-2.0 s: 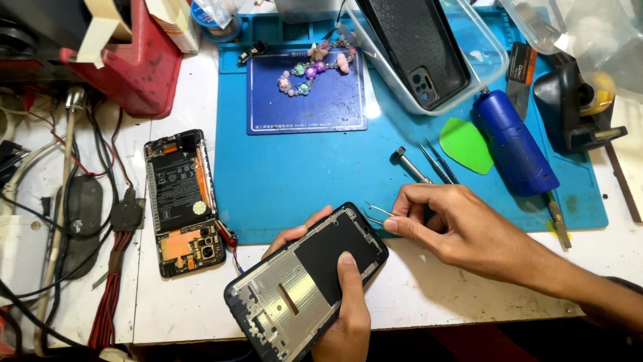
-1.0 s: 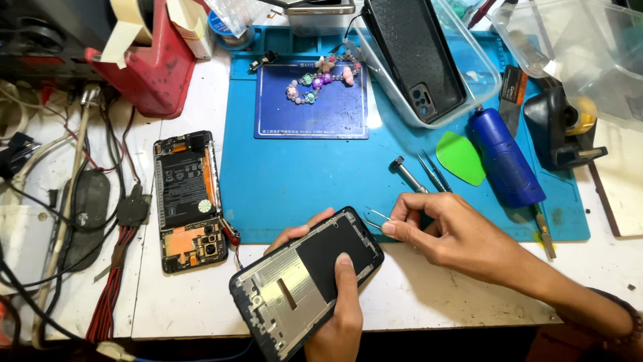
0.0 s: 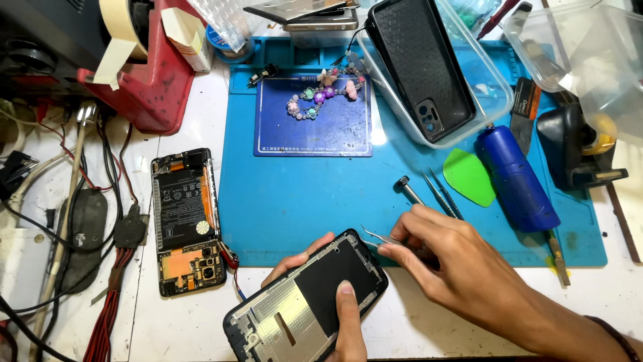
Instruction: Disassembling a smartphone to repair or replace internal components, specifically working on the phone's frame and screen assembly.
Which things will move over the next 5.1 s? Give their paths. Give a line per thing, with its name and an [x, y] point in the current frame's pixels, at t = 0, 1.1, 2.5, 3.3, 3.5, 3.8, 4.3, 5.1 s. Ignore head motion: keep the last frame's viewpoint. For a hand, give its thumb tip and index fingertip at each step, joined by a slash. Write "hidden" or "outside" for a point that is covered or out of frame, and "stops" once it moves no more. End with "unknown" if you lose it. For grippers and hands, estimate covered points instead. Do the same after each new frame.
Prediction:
black and silver phone midframe: [306, 303] [307, 305] [306, 302] [307, 302] [308, 302] [308, 304] [311, 307] [323, 303]
curved-tip metal tweezers: [385, 242] [382, 248] [384, 245] [391, 253] [389, 249] [386, 247] [405, 211] [425, 222]
left hand: [342, 277]/[307, 262] [342, 280]/[307, 263] [344, 278]/[309, 264] [345, 279]/[309, 262] [348, 281]/[310, 262] [347, 282]/[310, 265] [351, 289]/[314, 270] [357, 291]/[325, 261]
right hand: [384, 251]/[397, 257] [377, 256]/[393, 264] [379, 253]/[397, 264] [383, 261]/[404, 274] [380, 258]/[400, 269] [379, 255]/[399, 266] [404, 212]/[411, 240] [400, 231]/[414, 246]

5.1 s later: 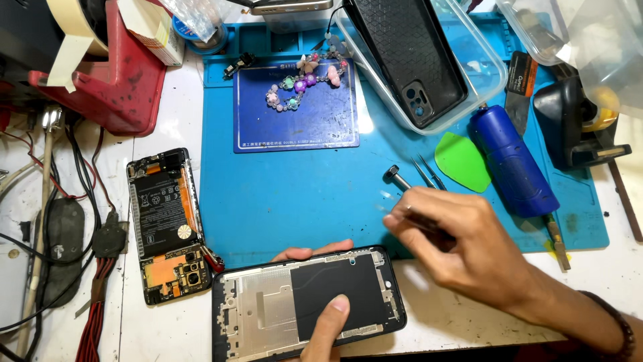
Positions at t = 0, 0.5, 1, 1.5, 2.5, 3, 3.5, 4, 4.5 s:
black and silver phone midframe: [307, 305] [302, 304] [286, 291] [288, 280] [268, 246] [272, 241] [270, 246] stops
curved-tip metal tweezers: [412, 213] [404, 230] [392, 239] [390, 246] [386, 249] [384, 249] [377, 246] [379, 250] [382, 248]
left hand: [343, 290]/[310, 260] [344, 284]/[306, 249] [328, 273]/[303, 234] [331, 281]/[308, 236] [315, 255]/[216, 250] [312, 251]/[214, 238] [312, 256]/[222, 238] [311, 258]/[216, 244] [309, 257]/[213, 245]
right hand: [386, 224]/[402, 239] [399, 239]/[409, 247] [395, 249]/[403, 249] [382, 258]/[371, 247] [385, 262]/[388, 260] [379, 259]/[385, 254] [370, 256]/[379, 256] [374, 261]/[384, 251] [374, 257]/[386, 257]

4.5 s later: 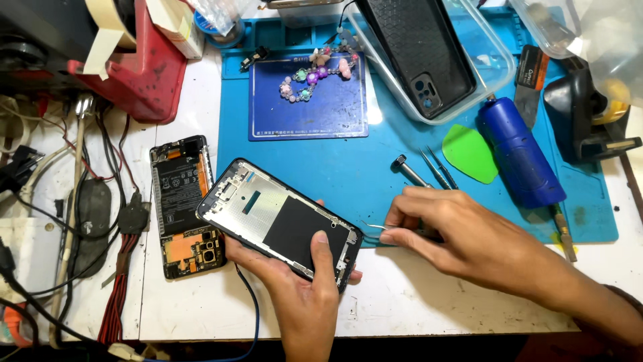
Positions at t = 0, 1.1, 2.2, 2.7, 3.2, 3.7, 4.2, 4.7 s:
curved-tip metal tweezers: [390, 231] [376, 223] [395, 234] [389, 232] [385, 239] [383, 232] [366, 218] [354, 216]
left hand: [320, 235]/[231, 220] [322, 236]/[244, 220] [323, 236]/[239, 221] [324, 240]/[244, 228] [321, 237]/[243, 226] [319, 239]/[239, 224] stops
right hand: [382, 238]/[394, 241] [370, 230]/[377, 228] [390, 241]/[401, 245] [383, 242]/[394, 242] [383, 249]/[392, 245] [378, 240]/[391, 242] [359, 227]/[370, 226] [349, 221]/[362, 220]

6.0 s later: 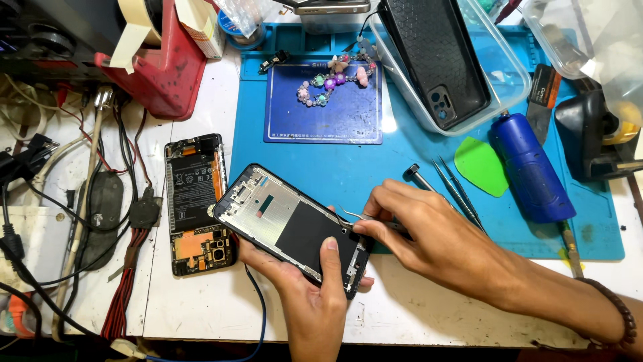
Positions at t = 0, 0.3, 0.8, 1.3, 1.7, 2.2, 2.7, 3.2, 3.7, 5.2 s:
black and silver phone midframe: [292, 230] [299, 231] [340, 256] [340, 262] [339, 260] [342, 258] [358, 232] [348, 248] [357, 248] [357, 243]
curved-tip metal tweezers: [367, 219] [366, 216] [400, 244] [385, 229] [382, 229] [379, 224] [404, 233] [413, 223] [430, 225] [415, 227]
left hand: [329, 242]/[256, 223] [331, 242]/[266, 222] [342, 264]/[291, 223] [341, 264]/[271, 222] [341, 264]/[271, 225] [353, 271]/[279, 226] [331, 295]/[378, 245] [355, 281]/[364, 263] [369, 273]/[382, 246] [363, 259]/[379, 240]
right hand: [359, 228]/[373, 229] [359, 224]/[371, 224] [392, 250]/[413, 259] [376, 235]/[394, 241] [375, 236]/[388, 241] [372, 229]/[382, 233] [392, 234]/[400, 233] [400, 240]/[420, 237] [423, 236]/[438, 234] [408, 232]/[429, 234]

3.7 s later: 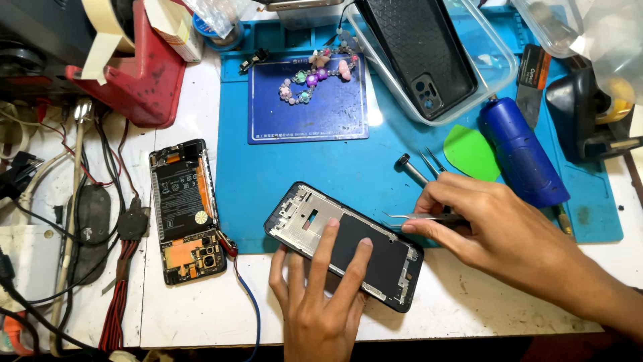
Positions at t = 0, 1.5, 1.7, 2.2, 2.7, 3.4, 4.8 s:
black and silver phone midframe: [344, 246] [345, 240] [346, 234] [343, 222] [346, 237] [342, 247] [344, 242]
curved-tip metal tweezers: [416, 217] [402, 220] [403, 223] [404, 223] [413, 223] [370, 204] [374, 198]
left hand: [358, 270]/[367, 242] [352, 256]/[367, 236] [372, 249]/[364, 235] [365, 238]/[366, 229] [353, 252]/[368, 232] [348, 270]/[365, 242] [358, 272]/[353, 218]
right hand: [410, 229]/[426, 226] [395, 226]/[416, 227] [393, 226]/[409, 230] [393, 231]/[417, 229] [403, 230]/[426, 231] [358, 210]/[382, 213] [365, 208]/[386, 206]

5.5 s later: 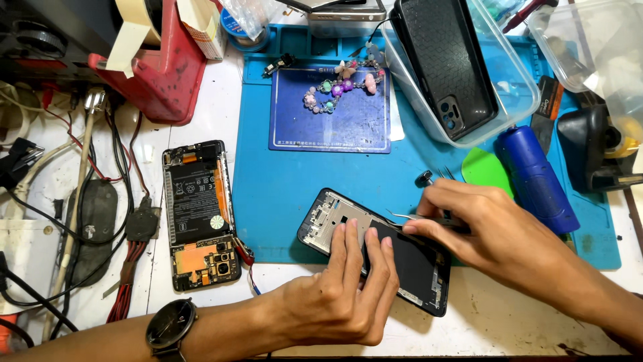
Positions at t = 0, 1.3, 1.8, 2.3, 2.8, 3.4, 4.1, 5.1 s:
curved-tip metal tweezers: [417, 219] [406, 211] [409, 215] [390, 207] [397, 207] [392, 205] [381, 202] [405, 214]
left hand: [382, 268]/[390, 240] [378, 274]/[391, 239] [382, 277]/[392, 240] [379, 279]/[393, 240] stops
right hand: [408, 230]/[428, 233] [393, 219]/[417, 227] [398, 225]/[421, 231] [379, 214]/[397, 217] [386, 218]/[412, 221] [382, 215]/[404, 217] [368, 210]/[388, 215] [399, 225]/[408, 230]

